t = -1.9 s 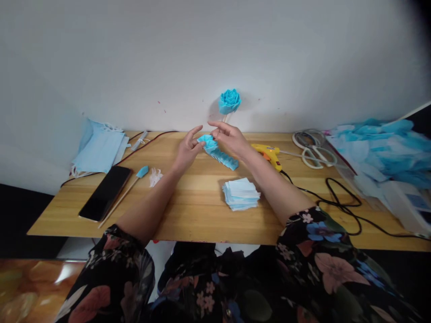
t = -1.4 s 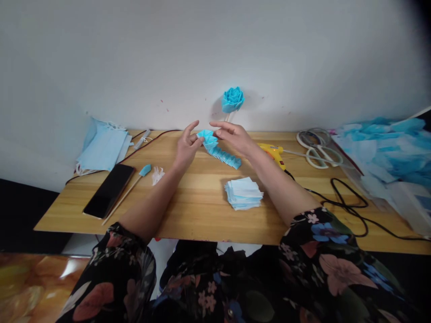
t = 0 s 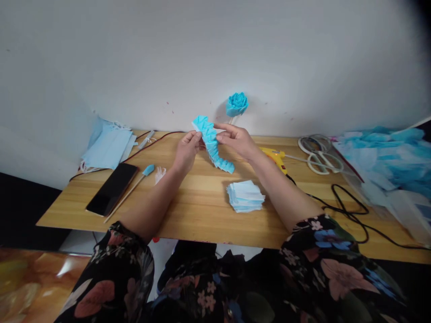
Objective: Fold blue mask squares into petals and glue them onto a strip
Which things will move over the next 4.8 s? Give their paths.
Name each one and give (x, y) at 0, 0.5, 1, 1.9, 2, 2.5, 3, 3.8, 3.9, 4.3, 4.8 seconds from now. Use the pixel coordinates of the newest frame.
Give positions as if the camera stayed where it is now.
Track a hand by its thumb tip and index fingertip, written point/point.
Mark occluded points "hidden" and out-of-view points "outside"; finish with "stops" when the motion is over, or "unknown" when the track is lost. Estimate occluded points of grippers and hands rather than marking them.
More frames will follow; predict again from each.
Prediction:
left hand: (203, 129)/(202, 138) (212, 140)/(210, 132) (207, 134)/(207, 131) (211, 139)/(209, 131) (212, 141)/(208, 131) (207, 137)/(204, 129) (209, 141)/(204, 127) (206, 135)/(200, 124) (206, 135)/(203, 126) (205, 135)/(206, 130) (207, 140)/(204, 127)
right hand: (215, 137)/(210, 126) (219, 132)/(214, 125) (216, 136)/(212, 126) (217, 136)/(213, 127) (217, 135)/(213, 127) (216, 141)/(211, 130) (215, 137)/(211, 130) (211, 147)/(208, 146) (213, 147)/(209, 145) (214, 143)/(208, 139) (213, 143)/(208, 140)

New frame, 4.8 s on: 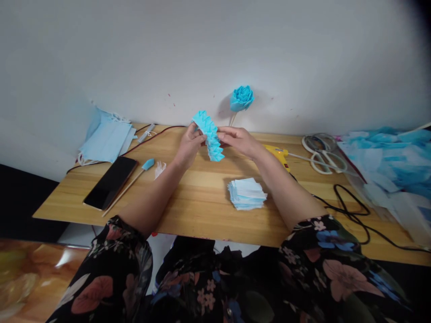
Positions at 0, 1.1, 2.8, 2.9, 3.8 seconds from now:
blue petal strip: (211, 134) (211, 130) (204, 140) (207, 141) (208, 138)
left hand: (210, 135)/(206, 122) (209, 132)/(204, 119) (201, 143)/(200, 147) (198, 140)/(196, 148) (241, 148)/(234, 143)
right hand: (216, 138)/(210, 135) (218, 141)/(210, 131) (227, 149)/(218, 144) (229, 149)/(220, 145) (243, 147)/(236, 131)

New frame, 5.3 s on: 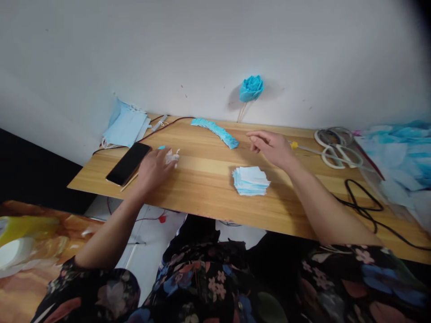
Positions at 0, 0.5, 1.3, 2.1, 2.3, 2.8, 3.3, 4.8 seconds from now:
yellow glue gun: (294, 144) (294, 144) (294, 144) (294, 144) (286, 146) (285, 143) (307, 146) (310, 147)
small white scrap bundle: (172, 158) (178, 154) (189, 148) (182, 154) stops
left hand: (173, 159)/(169, 150) (190, 157)/(195, 155) (190, 150)/(191, 145) (231, 158)/(237, 155) (224, 158)/(229, 156) (223, 158)/(227, 159) stops
right hand: (250, 138)/(243, 137) (257, 142)/(250, 142) (255, 144)/(247, 144) (302, 138)/(297, 144) (291, 166)/(292, 147) (282, 159)/(287, 142) (298, 160)/(312, 146) (305, 168)/(306, 158)

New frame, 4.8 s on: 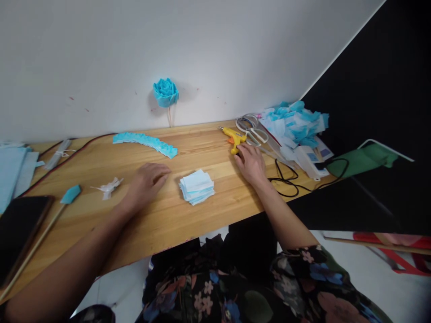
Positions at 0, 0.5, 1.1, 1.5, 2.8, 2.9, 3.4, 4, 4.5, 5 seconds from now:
pale blue mask square: (197, 181) (197, 181) (197, 181) (197, 181) (199, 163) (207, 160) (209, 147) (208, 141) (210, 141) (207, 144)
left hand: (166, 175)/(171, 175) (165, 172)/(170, 169) (215, 278)/(221, 276) (181, 164)/(177, 172) (191, 168)/(192, 168) (193, 172)/(193, 171) (197, 184)/(196, 186) (191, 173)/(193, 164) (192, 173)/(194, 167) (189, 165)/(191, 161)
right hand: (236, 155)/(235, 146) (236, 156)/(235, 147) (233, 150)/(235, 144) (195, 173)/(197, 171) (198, 162)/(199, 162) (200, 157)/(202, 157) (209, 142)/(209, 142) stops

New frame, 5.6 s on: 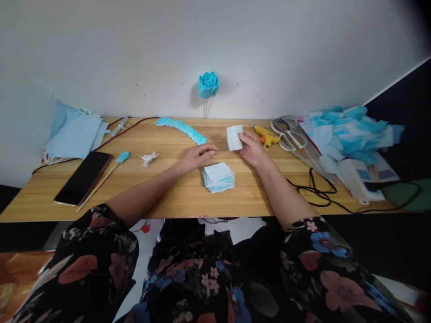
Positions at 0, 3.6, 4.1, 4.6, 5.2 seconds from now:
pale blue mask square: (234, 137) (223, 88) (231, 75) (248, 46) (234, 81)
right hand: (238, 134)/(240, 136) (219, 91)/(226, 92) (224, 70)/(234, 64) (241, 46)/(254, 47) (231, 79)/(232, 74)

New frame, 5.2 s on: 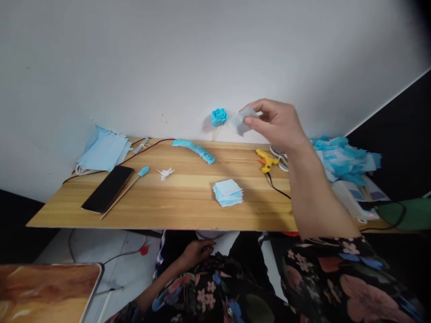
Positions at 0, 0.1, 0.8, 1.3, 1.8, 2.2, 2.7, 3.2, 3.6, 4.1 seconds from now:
pale blue mask square: (244, 121) (237, 125) (225, 136) (231, 131) (237, 128) (234, 117) (227, 123) (218, 115) (222, 117) (222, 117)
left hand: (213, 250)/(216, 246) (213, 249)/(217, 247) (200, 254)/(211, 249) (211, 152)/(211, 135) (239, 116)/(233, 126) (231, 106)/(226, 118) (234, 115)/(226, 122) (224, 106)/(220, 112) (228, 109)/(223, 116) (228, 110)/(223, 117)
right hand: (242, 120)/(243, 117) (238, 124)/(240, 121) (227, 132)/(230, 134) (235, 129)/(233, 133) (238, 123)/(235, 119) (243, 112)/(235, 115) (232, 123)/(232, 123) (234, 123)/(229, 115) (231, 126)/(227, 125) (231, 121)/(231, 125)

